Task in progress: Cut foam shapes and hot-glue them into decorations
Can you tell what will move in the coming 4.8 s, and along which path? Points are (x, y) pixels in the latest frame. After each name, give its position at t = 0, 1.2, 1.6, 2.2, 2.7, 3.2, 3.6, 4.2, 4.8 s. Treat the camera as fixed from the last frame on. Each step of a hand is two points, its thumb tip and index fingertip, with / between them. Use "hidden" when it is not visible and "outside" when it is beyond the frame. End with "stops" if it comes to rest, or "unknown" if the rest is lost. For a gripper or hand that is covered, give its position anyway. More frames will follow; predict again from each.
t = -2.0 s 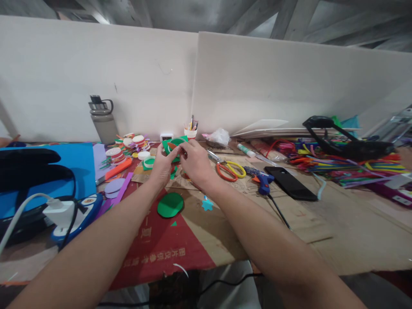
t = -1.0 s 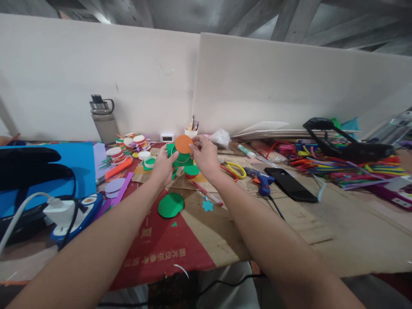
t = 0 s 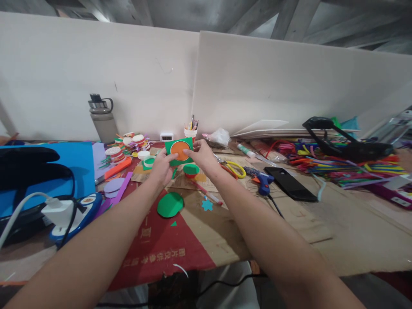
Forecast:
green foam piece with white ring: (179, 151) (180, 150) (171, 152) (188, 162) (195, 152) stops
orange and purple foam disc: (180, 151) (188, 151) (189, 150) (192, 144) (187, 147) (196, 133) (204, 137) (204, 140) (197, 133)
left hand: (183, 153)/(178, 143) (186, 151)/(186, 146) (173, 145)/(169, 149) (185, 161)/(182, 155) (176, 142)/(180, 150) (200, 134)/(192, 137) (210, 138)/(206, 136) (207, 138)/(209, 139) (198, 131)/(201, 131)

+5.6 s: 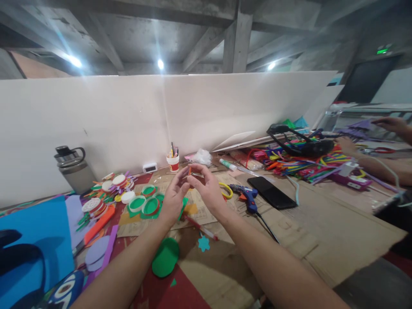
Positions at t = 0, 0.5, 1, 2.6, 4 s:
orange and purple foam disc: (189, 173) (191, 176) (189, 177) (180, 179) (173, 175)
blue hot glue gun: (247, 196) (247, 196) (247, 196) (216, 165) (202, 174)
left hand: (188, 181)/(188, 167) (191, 183)/(188, 168) (190, 183)/(185, 169) (182, 181)/(179, 176) (176, 180)/(173, 172)
right hand: (189, 176)/(190, 167) (193, 174)/(191, 168) (194, 175)/(193, 169) (208, 173)/(213, 173) (200, 186)/(199, 181)

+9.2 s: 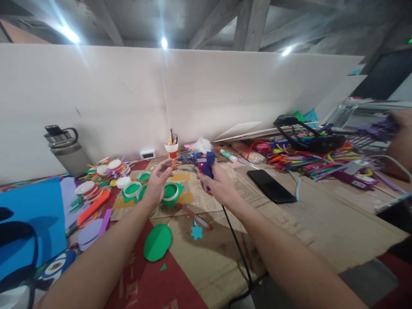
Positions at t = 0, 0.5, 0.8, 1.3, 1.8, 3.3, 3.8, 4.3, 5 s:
orange and purple foam disc: (173, 163) (173, 162) (174, 164) (175, 173) (189, 176) (191, 180) (184, 177) (187, 176) (188, 179)
blue hot glue gun: (203, 162) (203, 162) (204, 162) (207, 161) (212, 160) (209, 164) stops
left hand: (172, 167)/(172, 160) (170, 167)/(171, 160) (173, 168)/(174, 160) (169, 165)/(173, 164) (188, 169)/(189, 169) (189, 170)/(192, 173) (183, 166)/(182, 172) (184, 169)/(186, 170) (186, 172)/(186, 174)

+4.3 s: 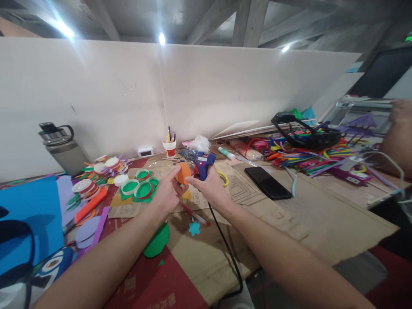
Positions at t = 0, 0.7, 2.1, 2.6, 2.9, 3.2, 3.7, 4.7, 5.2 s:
orange and purple foam disc: (184, 173) (185, 176) (167, 167) stops
blue hot glue gun: (204, 161) (204, 160) (198, 162) (197, 163) (197, 163) (196, 163) (197, 163) (197, 163) hidden
left hand: (181, 167)/(184, 167) (183, 169)/(184, 172) (166, 158)/(164, 161) (166, 159)/(164, 162) (165, 159)/(164, 162) (167, 163)/(166, 164) (165, 162)/(163, 163) (167, 163)/(165, 164) (163, 159)/(161, 162)

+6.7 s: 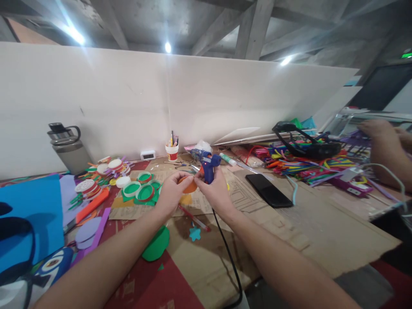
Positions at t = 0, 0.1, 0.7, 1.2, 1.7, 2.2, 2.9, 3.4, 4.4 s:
left hand: (193, 176)/(192, 178) (192, 176)/(191, 177) (192, 177)/(190, 178) (192, 174)/(190, 177) (191, 174)/(189, 175) (183, 169)/(184, 171) (191, 172)/(190, 170) (192, 174)/(193, 168) (193, 175)/(189, 169)

